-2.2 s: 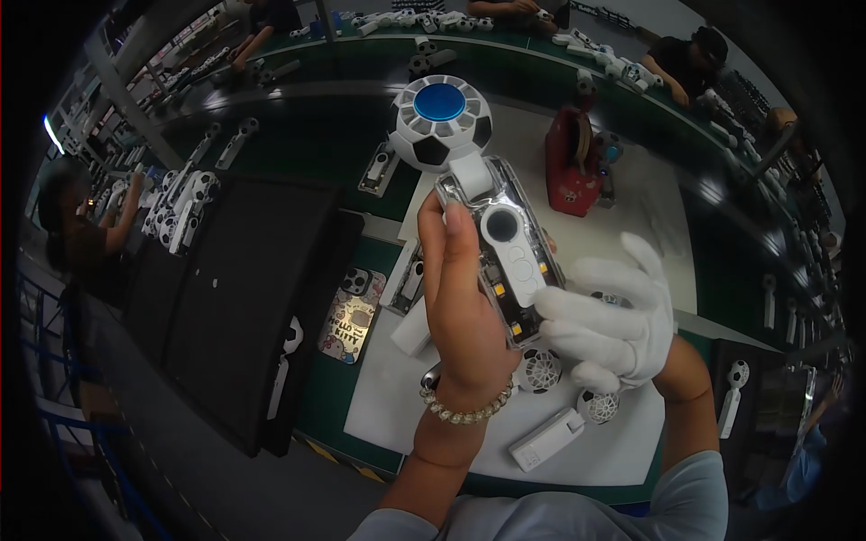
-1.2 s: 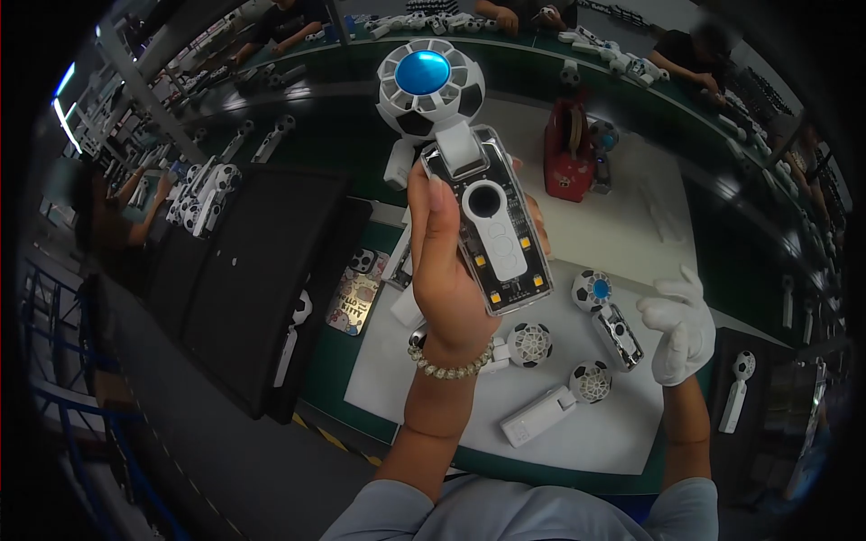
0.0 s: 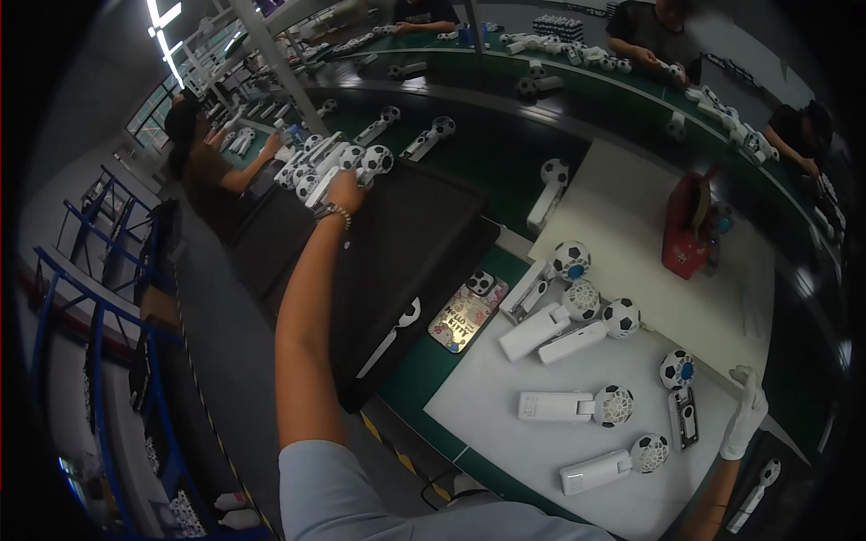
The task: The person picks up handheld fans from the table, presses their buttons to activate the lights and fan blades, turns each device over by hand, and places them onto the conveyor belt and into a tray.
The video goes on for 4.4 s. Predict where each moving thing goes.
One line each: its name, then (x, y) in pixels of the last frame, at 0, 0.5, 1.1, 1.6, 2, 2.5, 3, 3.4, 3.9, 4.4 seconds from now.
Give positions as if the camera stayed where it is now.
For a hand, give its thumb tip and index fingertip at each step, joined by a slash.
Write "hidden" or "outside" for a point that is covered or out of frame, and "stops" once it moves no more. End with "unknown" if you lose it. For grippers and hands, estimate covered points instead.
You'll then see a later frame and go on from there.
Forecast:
soccer-ball handheld fan: (548, 192) (539, 182) (729, 285) (751, 364) (751, 365) (778, 335) (768, 333) (757, 330) (760, 338) (764, 339)
soccer-ball handheld fan: (429, 138) (429, 138) (429, 138) (478, 142) (498, 137) (752, 285) (797, 376) (760, 301) (721, 311) (736, 309)
left hand: (366, 190)/(356, 175) (548, 203)/(522, 189) (713, 301)/(698, 265) (479, 158)/(459, 142) (505, 156)/(485, 146) (689, 210)/(697, 219) (712, 301)/(707, 291) (685, 269)/(699, 268) (657, 281)/(714, 304) (687, 277)/(712, 287)
right hand: (752, 377)/(738, 376) (736, 384)/(729, 377) (719, 268)/(698, 260) (759, 362)/(751, 355) (750, 376)/(749, 356) (790, 327)/(777, 309) (776, 327)/(760, 313) (751, 324)/(733, 321) (748, 328)/(729, 328) (751, 332)/(732, 331)

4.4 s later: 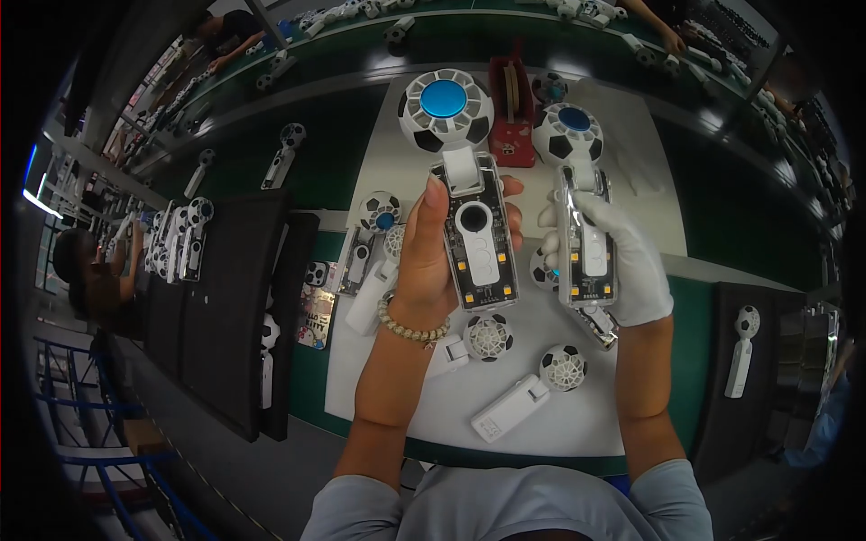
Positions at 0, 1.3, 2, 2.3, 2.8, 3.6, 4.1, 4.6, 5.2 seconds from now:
soccer-ball handheld fan: (579, 203) (714, 198) (780, 270) stops
soccer-ball handheld fan: (465, 189) (465, 192) (434, 202) (403, 220) (369, 258) (324, 255) (210, 219) (185, 228) (202, 243)
left hand: (413, 181)/(491, 168) (431, 173)/(480, 166) (418, 170)/(470, 168) (402, 185)/(462, 189) (385, 197)/(461, 201) (366, 184)/(442, 185) (226, 230)/(215, 220) (193, 247)/(189, 243) (203, 247)/(214, 230)
right hand: (589, 196)/(561, 205) (702, 207)/(713, 202) (599, 208)/(599, 167) (475, 343)/(443, 323) (503, 368)/(474, 368) (496, 346)/(515, 293) (580, 252)/(589, 204) (585, 235)/(590, 201) (588, 240)/(588, 214)

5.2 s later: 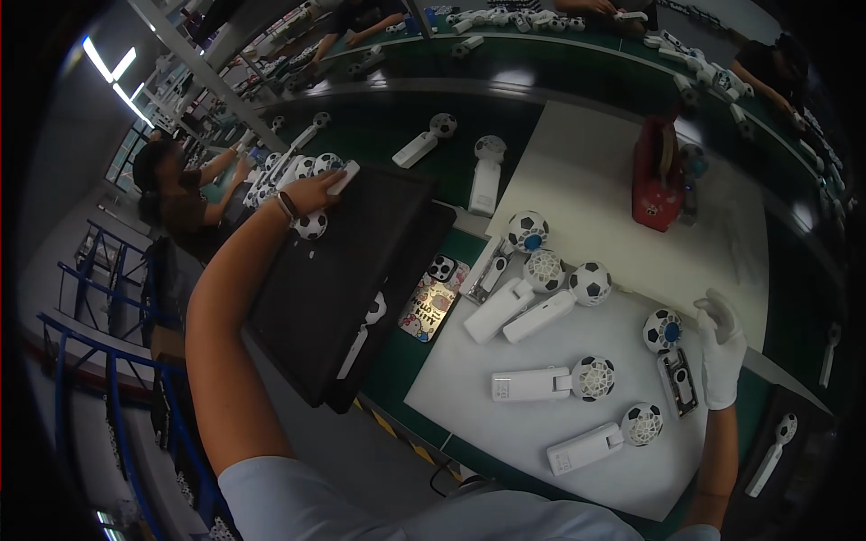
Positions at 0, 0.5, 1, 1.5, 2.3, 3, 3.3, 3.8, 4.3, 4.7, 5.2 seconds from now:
soccer-ball handheld fan: (486, 173) (486, 173) (498, 183) (639, 166) (755, 237) (758, 279) (722, 295) (671, 272) (633, 266) (627, 263) (554, 262)
soccer-ball handheld fan: (425, 139) (425, 139) (425, 139) (425, 139) (509, 153) (557, 153) (732, 243) (678, 247) (605, 233) (581, 232) (248, 249)
left hand: (325, 204)/(341, 191) (327, 195)/(325, 182) (484, 182)/(470, 167) (594, 148)/(614, 168) (481, 185)/(466, 164) (525, 178)/(528, 173) (639, 259)/(648, 240) (597, 232)/(640, 237) (562, 227)/(618, 230) (549, 228)/(609, 228) (538, 209)/(529, 197)
right hand: (704, 318)/(709, 295) (712, 329)/(716, 307) (721, 335)/(725, 310) (725, 289)/(692, 286) (730, 260)/(719, 222) (732, 294)/(718, 257) (706, 310)/(674, 283) (655, 347)/(685, 309) (618, 375)/(610, 350) (620, 381)/(617, 359) (539, 233)/(528, 239)

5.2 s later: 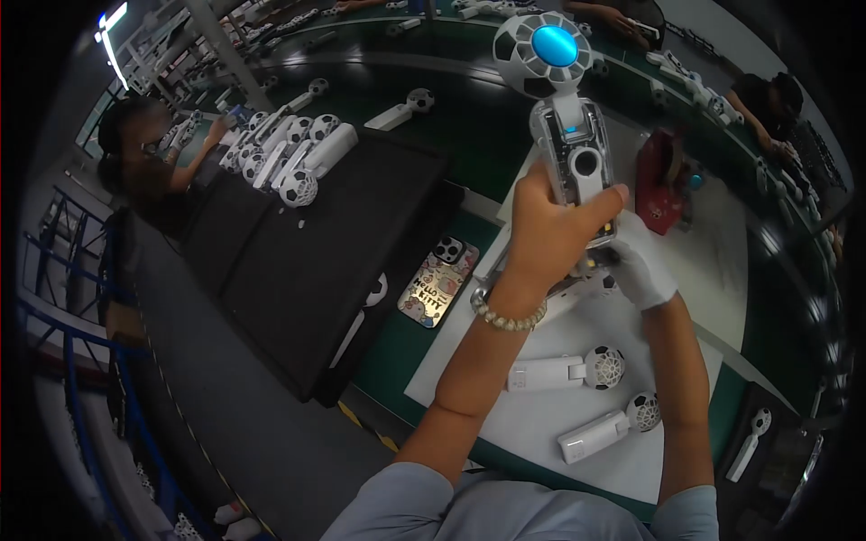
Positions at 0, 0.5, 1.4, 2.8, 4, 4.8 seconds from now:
soccer-ball handheld fan: (599, 250) (356, 156) (369, 179) stops
soccer-ball handheld fan: (568, 128) (542, 207) (757, 248) (782, 273) (754, 282) (822, 357)
soccer-ball handheld fan: (402, 110) (402, 110) (402, 110) (776, 237) (833, 279) (790, 317)
left hand: (616, 195)/(603, 183) (559, 357)/(595, 262) (665, 226)/(676, 209) (694, 213)/(685, 207) (720, 276)/(708, 223) (727, 326)/(720, 292)
right hand: (593, 220)/(573, 225) (344, 167)/(348, 179) (693, 262)/(653, 253) (773, 279)/(761, 264) (764, 275)/(752, 271) (707, 344)/(697, 324)

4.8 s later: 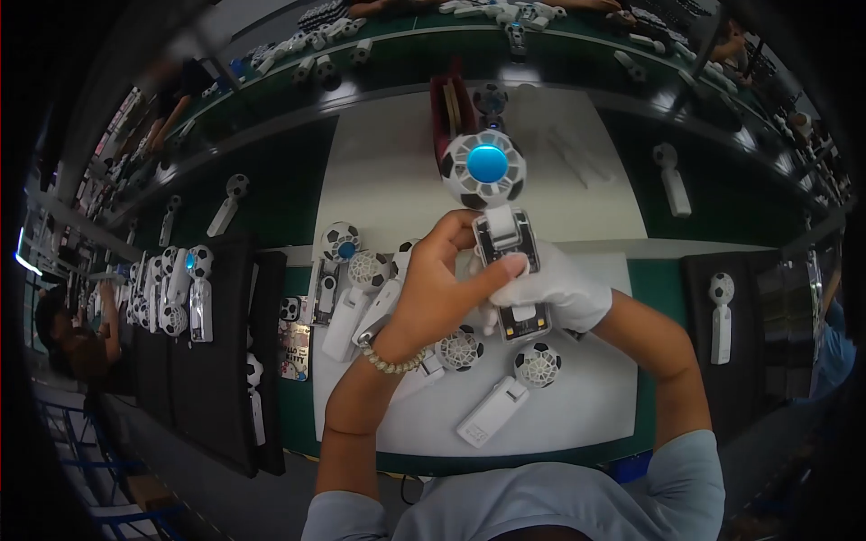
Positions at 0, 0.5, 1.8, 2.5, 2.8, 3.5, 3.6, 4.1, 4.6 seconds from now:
soccer-ball handheld fan: (502, 237) (658, 171) (745, 211) stops
soccer-ball handheld fan: (434, 360) (431, 362) (516, 278) (485, 276) (500, 261) (653, 181) (687, 194) stops
soccer-ball handheld fan: (227, 204) (227, 204) (227, 204) (227, 204) (227, 204) (306, 181) (307, 174) (303, 164) (448, 206)
soccer-ball handheld fan: (543, 298) (543, 298) (543, 298) (543, 298) (543, 298) (543, 298) (543, 298) (526, 305) (532, 204)
left hand: (515, 261)/(502, 221) (440, 386)/(415, 346) (439, 248)/(509, 238) (423, 243)/(486, 232) (459, 223)/(489, 212) (334, 190)/(310, 180) (309, 191)/(287, 195) (306, 167)/(305, 176) (446, 219)/(439, 173)
right hand: (496, 296)/(484, 275) (652, 192)/(662, 167) (579, 266)/(504, 291) (485, 309)/(466, 291) (502, 273)/(468, 277) (644, 184)/(653, 166) (606, 199)/(612, 189) (533, 329)/(548, 313) (532, 213)/(508, 210)

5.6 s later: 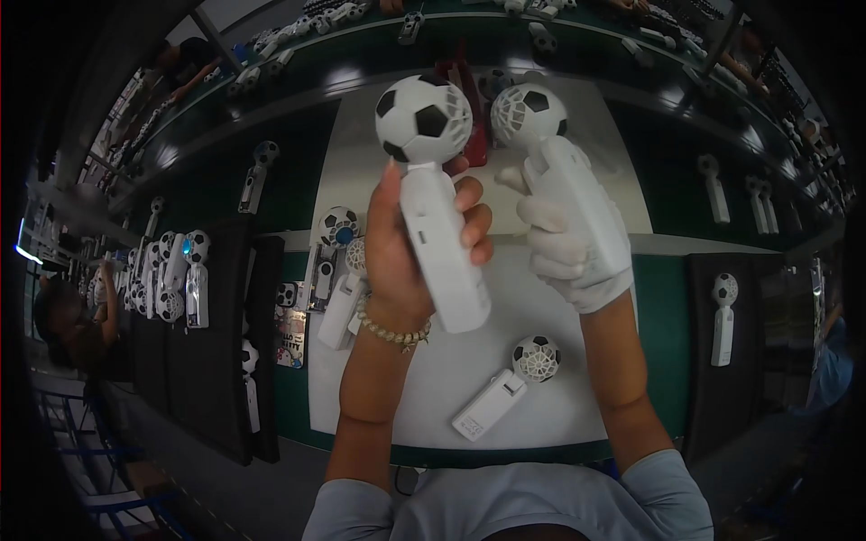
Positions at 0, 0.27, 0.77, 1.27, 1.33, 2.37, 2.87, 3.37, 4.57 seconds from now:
soccer-ball handheld fan: (436, 203) (404, 210) (368, 208) (543, 142) (559, 137) (552, 175) (549, 163) (544, 154) (669, 162)
soccer-ball handheld fan: (562, 179) (575, 151) (664, 169) (724, 183) stops
soccer-ball handheld fan: (257, 176) (257, 176) (257, 176) (257, 176) (287, 168) (463, 118) (457, 149) (444, 145) (302, 158)
left hand: (374, 170)/(463, 161) (349, 175)/(436, 172) (345, 175)/(427, 188) (385, 104)/(373, 115) (334, 128)/(320, 132) (443, 140)/(451, 146) (473, 175)/(463, 143) (452, 167)/(451, 135) (336, 150)/(416, 136)
right hand: (584, 159)/(513, 176) (599, 133)/(568, 145) (647, 169)/(665, 156) (564, 130)/(526, 135) (576, 130)/(541, 130) (558, 148)/(523, 140) (548, 163)/(514, 143) (543, 160)/(522, 137) (663, 167)/(672, 159)

